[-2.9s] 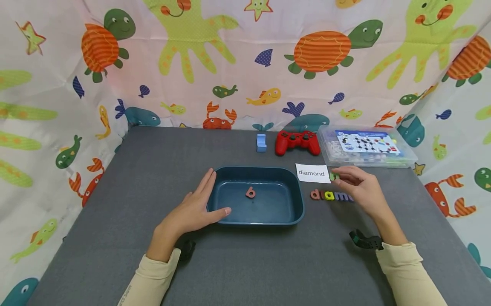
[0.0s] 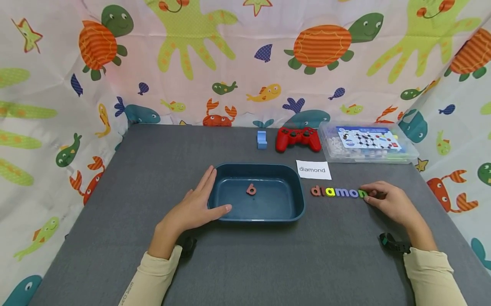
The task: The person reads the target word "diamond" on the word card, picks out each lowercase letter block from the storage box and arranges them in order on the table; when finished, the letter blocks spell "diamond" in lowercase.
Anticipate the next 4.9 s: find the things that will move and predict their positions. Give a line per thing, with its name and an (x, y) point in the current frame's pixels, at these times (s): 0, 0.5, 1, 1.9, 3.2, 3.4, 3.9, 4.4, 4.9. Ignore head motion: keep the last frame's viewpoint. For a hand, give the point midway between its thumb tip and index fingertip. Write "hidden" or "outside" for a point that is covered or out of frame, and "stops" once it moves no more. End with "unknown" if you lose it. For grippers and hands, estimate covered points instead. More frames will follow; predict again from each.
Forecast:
right hand: (363, 192) (373, 172) (370, 151) (322, 133) (243, 168) (241, 175) (243, 187) (246, 191) (248, 195)

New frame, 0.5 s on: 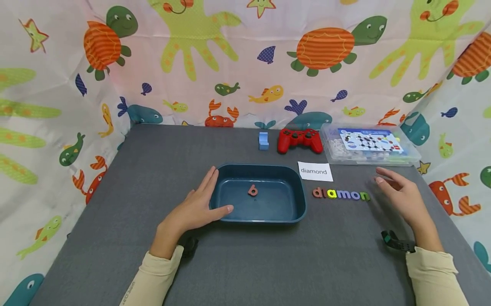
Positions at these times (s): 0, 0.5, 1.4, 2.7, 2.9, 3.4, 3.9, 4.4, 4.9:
right hand: (375, 174) (373, 153) (325, 134) (245, 169) (243, 175) (245, 188) (248, 192) (250, 196) (248, 186)

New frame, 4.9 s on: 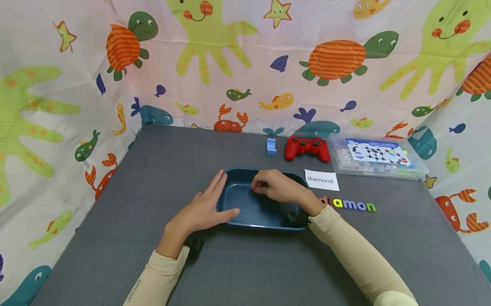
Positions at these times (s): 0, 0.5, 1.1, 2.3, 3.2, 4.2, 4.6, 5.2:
reddish-brown letter d block: (257, 190) (268, 179) (294, 174) (332, 174) (353, 186) (380, 196) (382, 203) (380, 205)
right hand: (255, 190) (265, 177) (291, 170) (332, 171) (353, 180) (378, 189) (381, 197) (378, 202)

